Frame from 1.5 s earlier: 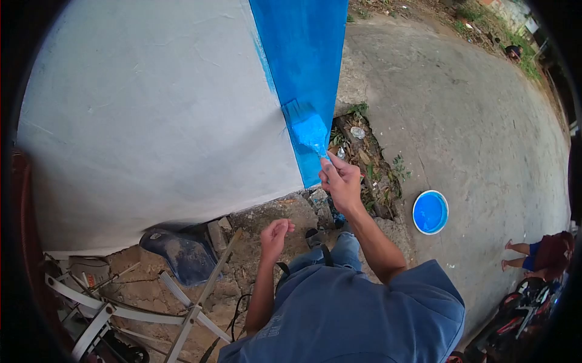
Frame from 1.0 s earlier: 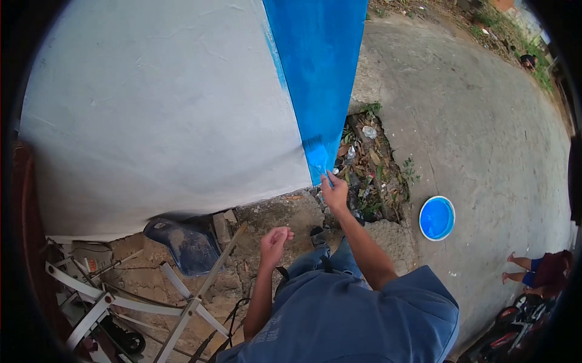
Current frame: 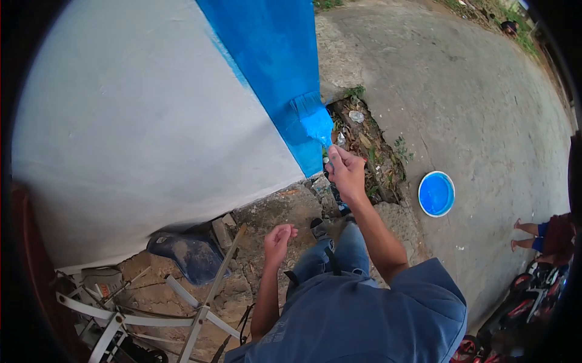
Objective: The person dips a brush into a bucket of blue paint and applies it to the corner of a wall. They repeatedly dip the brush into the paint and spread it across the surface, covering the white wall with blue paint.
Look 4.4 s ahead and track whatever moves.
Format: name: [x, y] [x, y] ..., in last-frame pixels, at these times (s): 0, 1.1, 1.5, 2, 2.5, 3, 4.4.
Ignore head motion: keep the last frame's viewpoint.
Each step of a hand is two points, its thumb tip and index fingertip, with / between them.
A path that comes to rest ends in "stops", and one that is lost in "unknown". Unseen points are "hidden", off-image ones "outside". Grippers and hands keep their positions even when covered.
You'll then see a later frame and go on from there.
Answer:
wide blue paintbrush: [319, 128] [329, 159] [323, 151] [318, 160] [327, 148] [323, 171] [309, 159]
left hand: [288, 229]/[292, 227] [319, 195]/[321, 194] [318, 200]/[320, 198] [313, 203]/[315, 201] [312, 205]/[314, 203] [309, 209]/[311, 207] [306, 210]/[309, 208]
right hand: [331, 150]/[323, 147] [342, 173]/[339, 169] [338, 168]/[334, 157] [334, 167]/[336, 165] [348, 158]/[341, 151] [337, 179]/[338, 176] [324, 161]/[326, 160]

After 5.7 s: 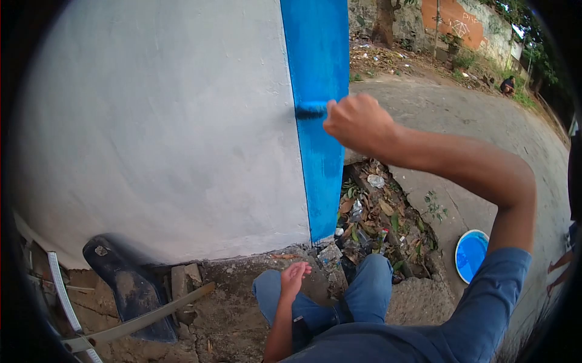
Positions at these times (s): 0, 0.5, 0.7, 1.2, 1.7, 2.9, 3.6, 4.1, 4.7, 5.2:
wide blue paintbrush: [316, 110] [314, 15] [323, 86] [324, 152] [320, 58] [330, 80] [346, 78] [320, 54] [333, 129] [335, 220]
right hand: [348, 130]/[351, 129] [363, 47]/[365, 54] [355, 122]/[356, 121] [347, 177]/[350, 178] [362, 92]/[363, 94] [359, 100]/[364, 99] [363, 102]/[358, 112] [333, 77]/[331, 81] [345, 151]/[348, 147] [337, 231]/[335, 238]

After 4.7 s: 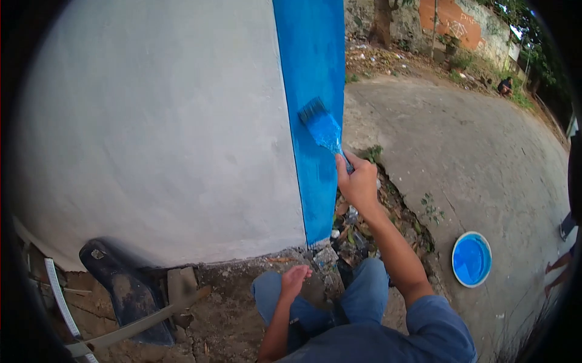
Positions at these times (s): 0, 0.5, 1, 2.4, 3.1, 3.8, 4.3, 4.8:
wide blue paintbrush: [327, 135] [330, 224] [333, 154] [462, 275] [475, 260] [474, 262] [474, 261] [483, 264]
left hand: [304, 268]/[308, 268] [304, 271]/[308, 270] [294, 273]/[301, 273] [391, 259]/[391, 262] [402, 267]/[398, 271] stops
right hand: [340, 157]/[343, 153] [333, 236]/[331, 242] [344, 173]/[337, 182] [466, 278]/[468, 282] [480, 260]/[480, 260] [479, 260]/[478, 261] [479, 260]/[478, 261] [485, 269]/[484, 271]

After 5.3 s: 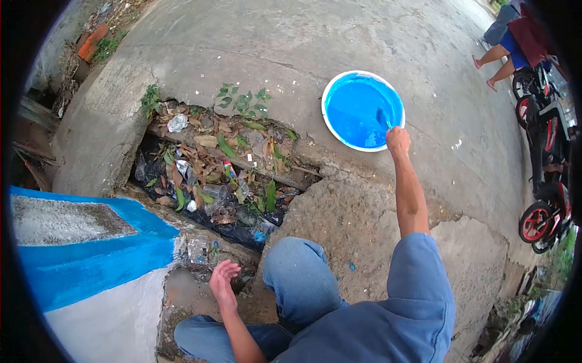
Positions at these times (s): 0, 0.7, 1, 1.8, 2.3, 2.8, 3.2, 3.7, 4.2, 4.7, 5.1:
wide blue paintbrush: [386, 122] [387, 121] [356, 133] [119, 297] [183, 231] [173, 248] [159, 293] [120, 294] [69, 329] [113, 288] [112, 293]
left hand: [217, 274]/[227, 262] [216, 269]/[229, 255] [200, 262]/[212, 245] outside/[131, 360] outside/[134, 358] [129, 346]/[138, 338] outside/[142, 346] [128, 346]/[133, 334] [128, 350]/[131, 336] [129, 355]/[132, 339] [127, 347]/[133, 332]
right hand: [388, 131]/[393, 134] [388, 133]/[393, 139] [361, 147]/[361, 154] [138, 311]/[145, 313] [193, 244]/[202, 239] [185, 263]/[194, 268] [173, 301]/[179, 306] [130, 301]/[136, 304] [85, 342]/[89, 339] [129, 301]/[135, 301] [120, 297]/[126, 302]

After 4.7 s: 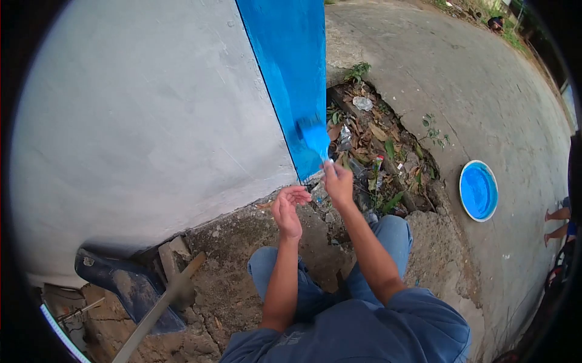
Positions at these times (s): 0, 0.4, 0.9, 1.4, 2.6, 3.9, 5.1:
wide blue paintbrush: [318, 142] [318, 143] [346, 19] [330, 148] [328, 137] [305, 130] [294, 38]
left hand: [278, 197]/[300, 188] [281, 190]/[302, 185] [286, 191]/[306, 186] [278, 203]/[306, 193] [282, 206]/[311, 193] [262, 206]/[288, 191] [263, 207]/[290, 192]
right hand: [327, 163]/[321, 168] [327, 152]/[323, 160] [368, 59]/[351, 66] [337, 165]/[333, 171] [339, 156]/[333, 161] [338, 157]/[328, 135] [310, 72]/[311, 91]

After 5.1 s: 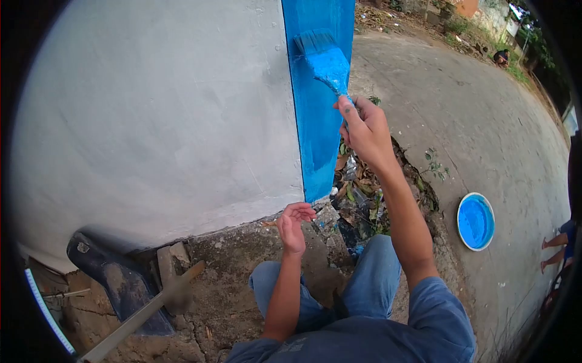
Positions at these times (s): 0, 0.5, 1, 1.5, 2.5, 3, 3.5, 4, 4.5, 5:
wide blue paintbrush: [331, 71] [322, 151] [318, 133] [318, 105] [322, 143] [316, 173] [321, 188] [325, 136] [317, 169] [322, 153]
left hand: [282, 215]/[306, 205] [279, 217]/[305, 206] [281, 216]/[307, 205] [275, 215]/[305, 205] [278, 220]/[307, 207] [274, 219]/[308, 207] [276, 223]/[310, 210] [274, 222]/[308, 210] stops
right hand: [342, 100]/[338, 116] [332, 169]/[335, 177] [326, 146]/[319, 156] [328, 135]/[322, 141] [331, 164]/[324, 174] [322, 191]/[319, 195] [325, 200]/[323, 207] [337, 161]/[326, 169] [324, 187]/[319, 194] [329, 169]/[328, 175]

